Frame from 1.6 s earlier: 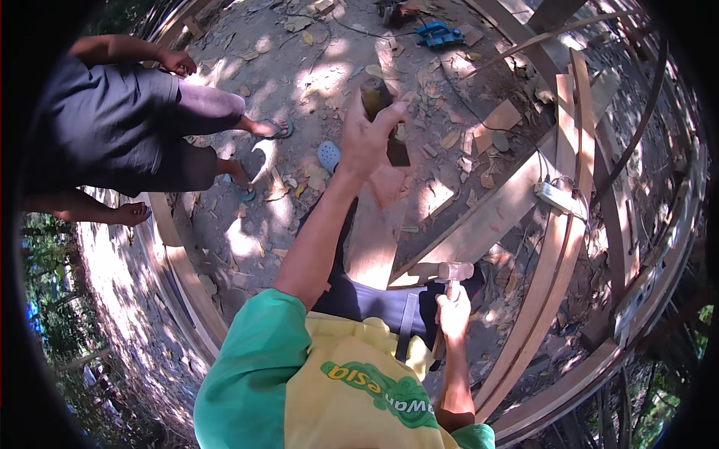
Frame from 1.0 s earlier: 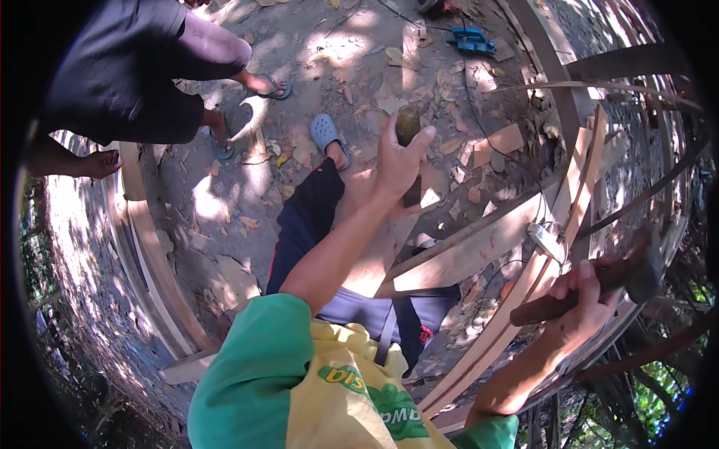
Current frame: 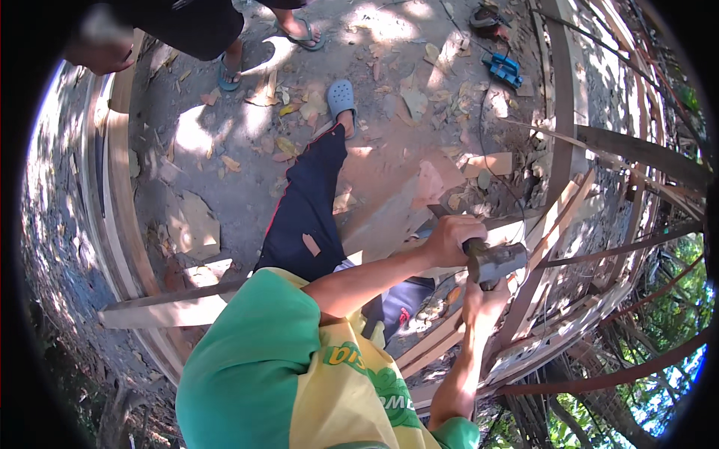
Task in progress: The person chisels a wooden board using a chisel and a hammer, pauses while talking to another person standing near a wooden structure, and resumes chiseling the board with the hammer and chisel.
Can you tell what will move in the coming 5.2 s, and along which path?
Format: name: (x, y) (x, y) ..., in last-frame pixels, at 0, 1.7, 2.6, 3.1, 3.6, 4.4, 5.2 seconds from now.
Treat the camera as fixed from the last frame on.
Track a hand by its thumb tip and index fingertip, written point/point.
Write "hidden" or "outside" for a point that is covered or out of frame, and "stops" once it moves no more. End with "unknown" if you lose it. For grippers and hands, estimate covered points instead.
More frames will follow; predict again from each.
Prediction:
wide chisel with wooden handle: (460, 233) (465, 247) (469, 240) (464, 243) (463, 232) (471, 245) (457, 242)
steel-headed hammer with wooden handle: (486, 281) (531, 371) (575, 446) (561, 384) (477, 276) (514, 364) (552, 392)
right hand: (476, 275)/(483, 279) (518, 335)/(514, 343) unknown

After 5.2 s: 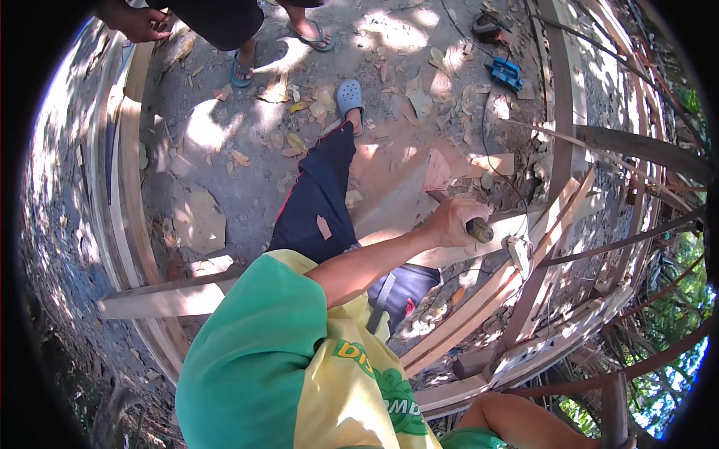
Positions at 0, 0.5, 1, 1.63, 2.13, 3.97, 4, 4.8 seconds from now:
wide chisel with wooden handle: (463, 218) (466, 217) (478, 204) (456, 214) (460, 219) (469, 217) (468, 219) (457, 221)
steel-headed hammer with wooden handle: (570, 359) (597, 376) (494, 290) (528, 332) (493, 275) (591, 374) (565, 348) (520, 342)
left hand: (480, 231)/(476, 218) (483, 235)/(479, 221) (499, 204)/(492, 192) (474, 229)/(471, 216) (473, 232)/(470, 217) (482, 232)/(481, 219) (482, 234)/(482, 222) (475, 236)/(473, 224)

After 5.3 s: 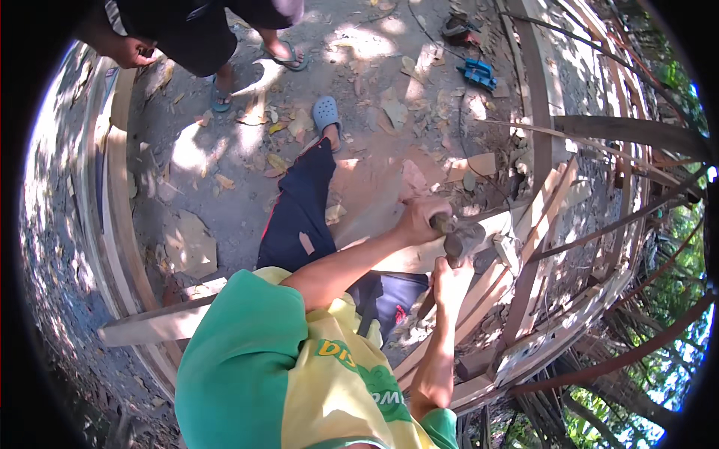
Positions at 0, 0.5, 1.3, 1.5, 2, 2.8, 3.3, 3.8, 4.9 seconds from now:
wide chisel with wooden handle: (429, 216) (441, 224) (456, 164) (444, 190) (455, 135) (458, 152) (454, 144) (462, 149) (443, 156)
steel-headed hammer with wooden handle: (453, 260) (582, 384) (431, 315) (430, 303) (431, 301) (508, 146) (587, 133) hidden (605, 219)
left hand: (454, 237)/(448, 225) (458, 233)/(455, 221) (486, 167)/(474, 158) (474, 188)/(460, 179) (488, 137)/(472, 136) (483, 152)/(476, 147) (484, 149)/(479, 144) (484, 153)/(478, 148) (465, 156)/(454, 155)
right hand: (439, 259)/(441, 263) (591, 379)/(581, 376) (423, 304)/(430, 308) (419, 294)/(426, 298) (426, 295)/(431, 296) (543, 143)/(548, 150) (584, 132)/(584, 129) unknown

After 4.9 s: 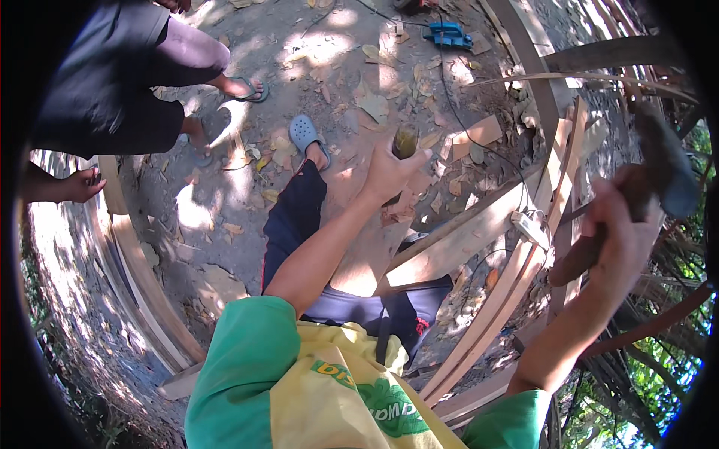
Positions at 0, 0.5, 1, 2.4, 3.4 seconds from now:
wide chisel with wooden handle: (400, 161) (393, 173) (392, 189) (415, 156) (406, 163)
steel-headed hammer with wooden handle: (624, 208) (443, 157) (417, 161) hidden (693, 236)
left hand: (426, 151)/(414, 155) (427, 147)/(421, 140) (420, 152)/(414, 148) (440, 149)/(432, 144) (436, 157)/(421, 157)
right hand: (602, 174)/(610, 179) (447, 162)/(456, 151) (424, 171)/(435, 149) unknown

